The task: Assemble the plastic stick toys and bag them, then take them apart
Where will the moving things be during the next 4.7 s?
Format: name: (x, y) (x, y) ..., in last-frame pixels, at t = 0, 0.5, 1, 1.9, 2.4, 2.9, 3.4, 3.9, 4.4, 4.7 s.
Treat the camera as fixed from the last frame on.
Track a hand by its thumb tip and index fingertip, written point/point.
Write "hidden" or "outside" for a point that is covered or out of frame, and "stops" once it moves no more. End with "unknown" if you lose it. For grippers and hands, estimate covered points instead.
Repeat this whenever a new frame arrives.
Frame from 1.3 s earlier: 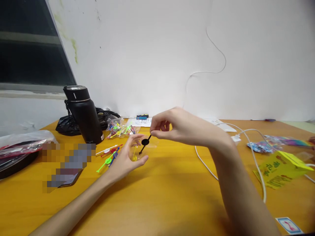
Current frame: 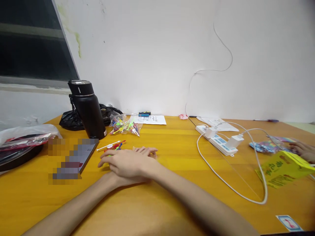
clear plastic bag: (147, 153) (143, 149) (139, 146) (144, 153) (153, 167) (145, 165) (142, 156) (142, 153) (141, 156) (141, 158)
black plastic stick toy: (139, 165) (135, 166) (132, 167) hidden hidden (139, 182) (140, 168) stops
green plastic stick toy: (112, 152) (111, 149) (149, 124) (141, 157) (145, 173) (144, 171) (143, 161) (142, 154) stops
blue plastic stick toy: (117, 151) (117, 151) (117, 151) (117, 151) (117, 151) (130, 135) (147, 114) (148, 124) (140, 143) (139, 154)
yellow plastic stick toy: hidden hidden hidden hidden (135, 184) (137, 179) (136, 168) stops

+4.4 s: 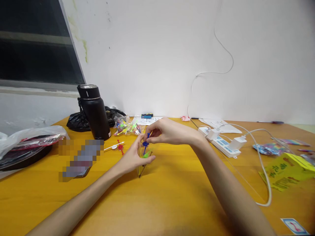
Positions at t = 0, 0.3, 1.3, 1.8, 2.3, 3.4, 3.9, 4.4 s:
clear plastic bag: (145, 156) (146, 158) hidden hidden (151, 152) (150, 149) (149, 149) (153, 141)
black plastic stick toy: (144, 167) (144, 166) hidden hidden (151, 161) (152, 160) hidden hidden
green plastic stick toy: (146, 155) (147, 155) hidden hidden (151, 155) (152, 152) hidden hidden
blue plastic stick toy: (146, 144) (144, 154) hidden hidden (148, 149) hidden (148, 147) (147, 147)
red plastic stick toy: (121, 147) (121, 147) (121, 147) (122, 140) (124, 132) (151, 146) (150, 151) (149, 149)
yellow plastic stick toy: (141, 167) (141, 167) hidden hidden (147, 162) (145, 156) (147, 166) hidden
right hand: (149, 142)/(145, 144) (147, 144)/(141, 149) (120, 151)/(121, 156) (121, 152)/(119, 154) (131, 125)/(125, 129) (159, 136)/(157, 139) (146, 125)/(143, 128) (106, 147)/(102, 146)

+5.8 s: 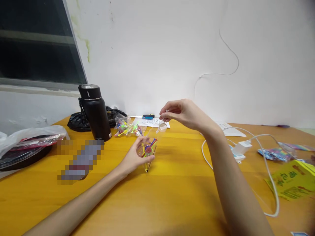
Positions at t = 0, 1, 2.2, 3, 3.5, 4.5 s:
clear plastic bag: (150, 148) (150, 148) (153, 164) (153, 167) (153, 167) (154, 165)
black plastic stick toy: (151, 161) (152, 159) (161, 170) (159, 178) (159, 178) (161, 173)
green plastic stick toy: hidden hidden (155, 162) (154, 168) (154, 169) (157, 164)
blue plastic stick toy: (149, 148) (149, 145) (150, 165) (148, 173) (147, 173) (150, 170)
red plastic stick toy: (149, 150) (149, 149) (159, 161) hidden hidden hidden
white plastic stick toy: (162, 127) hidden (151, 164) (150, 169) (151, 170) (152, 168)
yellow plastic stick toy: (146, 164) (147, 163) (157, 173) (155, 181) (155, 181) (158, 177)
left hand: (155, 156)/(150, 140) (155, 155)/(150, 135) (154, 150)/(154, 143) (147, 145)/(151, 143) (149, 145)/(147, 141) (155, 161)/(156, 147)

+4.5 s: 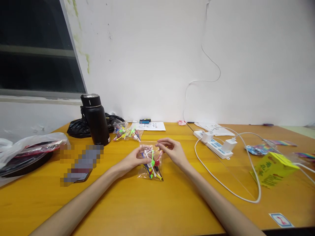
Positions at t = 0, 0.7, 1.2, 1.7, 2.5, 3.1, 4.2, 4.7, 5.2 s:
clear plastic bag: (151, 163) (149, 151) (146, 148) (156, 143) (180, 131) stops
green plastic stick toy: (153, 163) (151, 153) (149, 150) (157, 142) hidden hidden hidden hidden hidden
blue plastic stick toy: (147, 168) (145, 151) (143, 148) hidden hidden hidden hidden hidden hidden
clear plastic bag: (133, 134) (133, 134) (133, 134) (133, 134) (133, 134) (133, 134) (133, 134) (138, 133) (145, 147)
bunch of colorful stick toys: (133, 134) (133, 134) (133, 134) (133, 134) (133, 134) (133, 134) (133, 134) (138, 134) (144, 147)
left hand: (151, 159)/(152, 147) (150, 155)/(149, 143) (149, 151)/(147, 142) (145, 146)/(145, 140) (144, 147)/(145, 143) (140, 145)/(141, 145) (139, 144)/(139, 135) (140, 144)/(139, 137) (140, 144)/(136, 145)
right hand: (159, 145)/(158, 142) (154, 151)/(153, 142) (151, 156)/(149, 146) (160, 144)/(163, 138) (181, 131)/(184, 131) (177, 135)/(173, 134) (164, 153)/(161, 154) (164, 152)/(161, 153) (167, 148)/(163, 148)

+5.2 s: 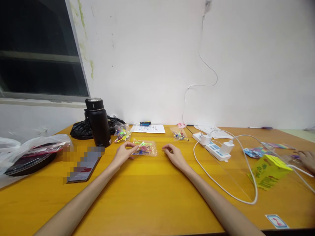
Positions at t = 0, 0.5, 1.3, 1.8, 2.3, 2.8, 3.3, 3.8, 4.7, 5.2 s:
clear plastic bag: (145, 148) (147, 150) (149, 147) (149, 147) (143, 145) (134, 140) (138, 139) (152, 147) (150, 151) (149, 150)
bunch of colorful stick toys: (143, 149) (148, 151) (150, 150) (152, 151) (153, 153) (158, 157) (157, 164) stops
left hand: (140, 145)/(136, 146) (142, 147)/(138, 145) (142, 146)/(144, 136) (143, 147)/(144, 135) (138, 143)/(138, 133) (123, 137)/(125, 130) (126, 139)/(127, 131) (142, 145)/(140, 141) (140, 142)/(141, 143) (137, 140)/(136, 141)
right hand: (166, 150)/(162, 150) (161, 149)/(158, 147) (157, 158)/(157, 151) (156, 159)/(154, 155) (161, 152)/(158, 155) (166, 153)/(166, 158) (163, 154)/(162, 157) (165, 145)/(170, 145) (161, 151)/(157, 147) (160, 153)/(159, 140)

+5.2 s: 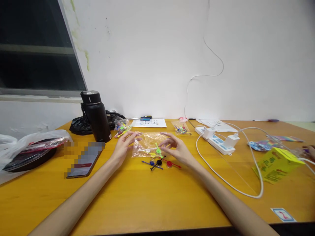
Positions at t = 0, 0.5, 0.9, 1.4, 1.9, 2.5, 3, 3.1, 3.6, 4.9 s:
clear plastic bag: (150, 144) (151, 146) (150, 146) (152, 139) (151, 138) (148, 139) (149, 139) (150, 139) (139, 135) (142, 139)
left hand: (137, 134)/(137, 136) (139, 136)/(138, 136) (137, 135)/(137, 135) (140, 137)/(136, 127) (139, 139)/(138, 129) (138, 138)/(138, 129) (137, 139)/(137, 129) (138, 140)/(138, 130) (132, 137)/(128, 129) (134, 146)/(134, 140)
right hand: (162, 147)/(161, 134) (163, 146)/(160, 139) (164, 147)/(160, 136) (164, 146)/(162, 132) (167, 142)/(165, 130) (164, 146)/(163, 146) (165, 143)/(164, 145) (165, 143)/(165, 145) (166, 144)/(163, 141) (160, 155)/(157, 153)

